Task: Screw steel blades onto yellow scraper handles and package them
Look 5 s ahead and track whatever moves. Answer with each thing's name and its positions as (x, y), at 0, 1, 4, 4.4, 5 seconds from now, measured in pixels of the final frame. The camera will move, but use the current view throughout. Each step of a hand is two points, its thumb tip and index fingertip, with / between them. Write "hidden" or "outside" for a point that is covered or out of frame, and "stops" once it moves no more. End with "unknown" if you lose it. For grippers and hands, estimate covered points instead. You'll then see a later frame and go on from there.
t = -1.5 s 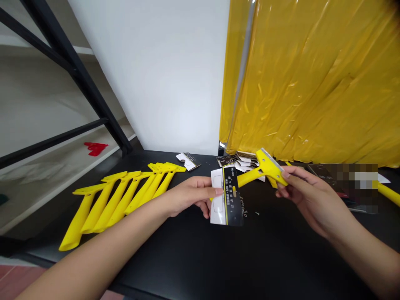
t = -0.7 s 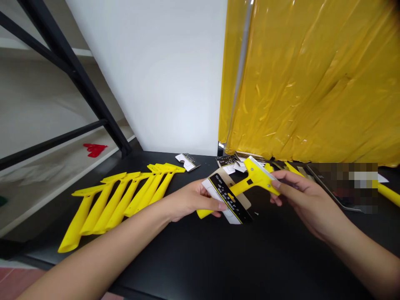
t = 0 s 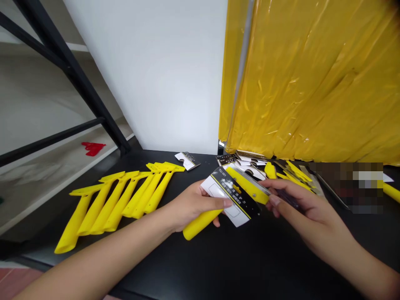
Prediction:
assembled yellow scraper: (217, 208) (205, 236) hidden hidden outside
black and white packaging sleeve: (230, 197) (232, 204) hidden hidden (387, 185)
small screwdriver: (284, 197) (264, 200) hidden hidden (286, 165)
notched black and white packaging card: (188, 161) (188, 161) (188, 161) (188, 161) (205, 171)
left hand: (235, 205)/(238, 193) (234, 197)/(234, 194) (212, 193)/(210, 193) (180, 170)/(175, 160) (202, 190)/(205, 175)
right hand: (268, 198)/(259, 186) (254, 206)/(257, 217) unknown

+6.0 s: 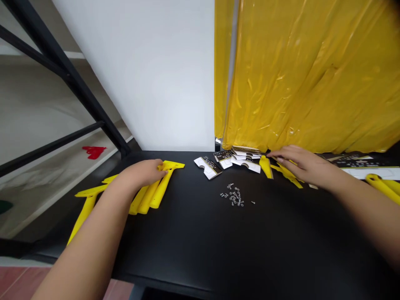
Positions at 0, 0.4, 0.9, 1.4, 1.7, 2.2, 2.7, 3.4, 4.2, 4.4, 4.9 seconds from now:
small screwdriver: (270, 156) (274, 157) (277, 159) (281, 160) (282, 161) (292, 161) (262, 217) (262, 202) (263, 185) (264, 184) (262, 192)
yellow scraper handle: (150, 193) (149, 193) (168, 176) (198, 199) (200, 201) (201, 203) (201, 199) (201, 206) (201, 203) (199, 200) (205, 209)
steel blade: hidden hidden hidden hidden hidden (273, 162) (242, 226) (240, 184) (234, 188) (232, 184) (243, 204)
yellow clamp plate: hidden hidden hidden (289, 175) (289, 176) (293, 177) (267, 233) (270, 237) stops
left hand: (167, 173)/(163, 165) (161, 176)/(164, 162) (189, 163)/(185, 143) (220, 190)/(218, 185) (222, 193)/(220, 189) (225, 195)/(222, 192) (223, 188)/(217, 188) (221, 179)/(227, 190) (223, 182)/(221, 194) (220, 179)/(218, 190) (229, 193)/(227, 201)
right hand: (279, 161)/(269, 157) (295, 146)/(290, 138) (280, 159)/(282, 159) (281, 166)/(288, 169) (284, 169)/(287, 163) (278, 167)/(282, 171) (258, 224)/(260, 230) (254, 191)/(253, 193) (246, 187)/(252, 194) (245, 185)/(253, 194) (242, 199)/(248, 205)

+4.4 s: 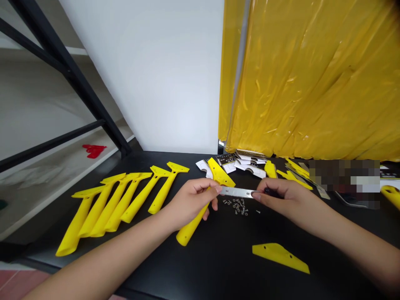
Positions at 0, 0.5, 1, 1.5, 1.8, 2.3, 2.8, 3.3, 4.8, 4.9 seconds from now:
small screwdriver: (273, 194) (270, 204) (263, 229) (256, 230) (261, 223) (264, 223) (267, 224) (277, 205) (280, 190) (273, 200)
yellow scraper handle: (201, 208) (208, 219) (206, 213) (205, 213) (203, 212) (209, 225) (214, 214) (207, 216) (196, 225) (196, 225)
steel blade: (238, 193) (249, 216) (241, 232) (239, 235) (236, 229) (244, 206) (241, 220) (252, 204) (227, 198) (227, 197)
left hand: (225, 188)/(222, 198) (234, 203)/(232, 212) (232, 198)/(234, 196) (231, 195)/(233, 195) (229, 193)/(231, 192) (239, 216)/(231, 222) (232, 221)/(234, 226) (230, 199)/(230, 175) (228, 192)/(225, 200) (227, 192)/(224, 200)
right hand: (252, 195)/(260, 204) (248, 210)/(254, 217) (251, 239)/(249, 233) (254, 236)/(250, 236) (250, 225)/(248, 231) (256, 211)/(249, 213) (251, 220)/(248, 225) (252, 208)/(259, 218) (261, 190)/(263, 192) (257, 202)/(257, 201)

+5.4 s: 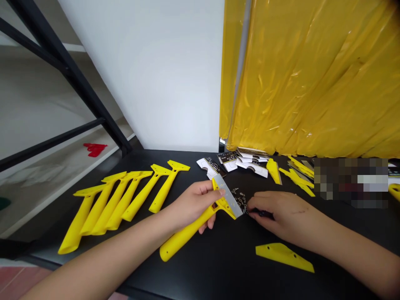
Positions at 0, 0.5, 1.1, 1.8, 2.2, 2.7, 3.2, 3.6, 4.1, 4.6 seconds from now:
small screwdriver: (264, 214) (260, 217) (276, 222) (270, 228) (278, 228) (278, 230) (278, 232) (268, 209) (266, 200) (265, 212)
yellow scraper handle: (197, 224) (197, 226) (203, 234) (203, 233) (201, 232) (200, 231) (199, 230) (199, 238) stops
steel blade: (229, 196) (230, 197) (233, 195) (233, 196) (233, 196) (231, 196) (231, 195) (232, 200) (235, 206) (232, 199)
yellow clamp plate: (284, 256) (284, 256) (284, 256) (284, 256) (284, 256) (278, 252) (261, 235) (249, 216) (253, 209) (248, 220)
left hand: (229, 191)/(227, 198) (229, 191)/(228, 199) (227, 188)/(229, 199) (228, 189)/(230, 199) (231, 190)/(232, 200) (230, 190)/(228, 198) (230, 190)/(228, 197) (235, 198)/(234, 205) stops
right hand: (255, 213)/(249, 216) (258, 215)/(255, 219) (249, 205)/(250, 217) (249, 205)/(243, 215) (247, 199)/(242, 208) (288, 261)/(277, 254) (266, 247)/(280, 249) (246, 213)/(248, 219) (244, 201)/(254, 212) (245, 214)/(254, 225)

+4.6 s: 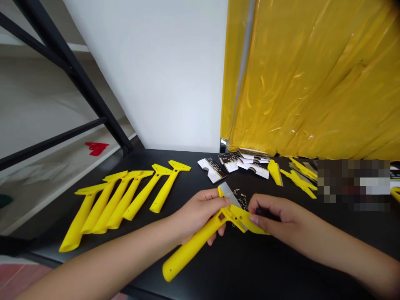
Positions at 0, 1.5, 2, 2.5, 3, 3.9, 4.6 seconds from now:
small screwdriver: (266, 213) (259, 215) (267, 219) (272, 200) (269, 206) hidden (269, 201)
yellow scraper handle: (200, 238) (202, 252) (239, 219) (215, 207) (208, 233) (201, 226) (207, 234)
steel blade: (233, 199) (243, 209) (244, 197) (244, 184) (238, 192) (223, 179) (234, 190)
yellow clamp plate: (249, 221) (239, 219) (245, 217) hidden hidden hidden hidden
left hand: (236, 200)/(234, 207) (246, 213)/(241, 218) (234, 226)/(238, 225) (237, 205)/(223, 190) (238, 196)/(235, 221) (226, 184)/(222, 205) (233, 197)/(228, 221)
right hand: (246, 215)/(254, 226) (236, 218)/(247, 223) (240, 224)/(250, 233) (253, 201)/(255, 209) (248, 206)/(251, 215) (243, 228)/(237, 232) (252, 201)/(256, 211)

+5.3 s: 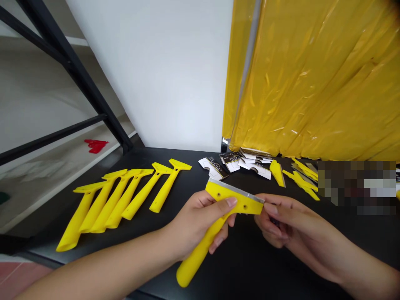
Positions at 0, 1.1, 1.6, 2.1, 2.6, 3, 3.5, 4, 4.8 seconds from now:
small screwdriver: (275, 223) (280, 216) (282, 216) (278, 208) (274, 201) (287, 179) (282, 182) (282, 185) (284, 188)
yellow scraper handle: (209, 235) (228, 224) (230, 224) (223, 240) (205, 240) (204, 231) stops
steel blade: (237, 191) (251, 183) (252, 183) (245, 191) (235, 191) (228, 184) stops
left hand: (237, 197)/(231, 222) (220, 182)/(221, 192) (209, 169)/(210, 178) (250, 207)/(251, 215) (241, 206)/(232, 219) (234, 196)/(226, 209) stops
right hand: (263, 203)/(264, 221) (258, 196)/(268, 206) (260, 196)/(271, 207) (254, 203)/(262, 218) (260, 196)/(257, 202) (278, 177)/(278, 185) (271, 184)/(271, 187) (273, 185)/(272, 188) (272, 191)/(272, 192)

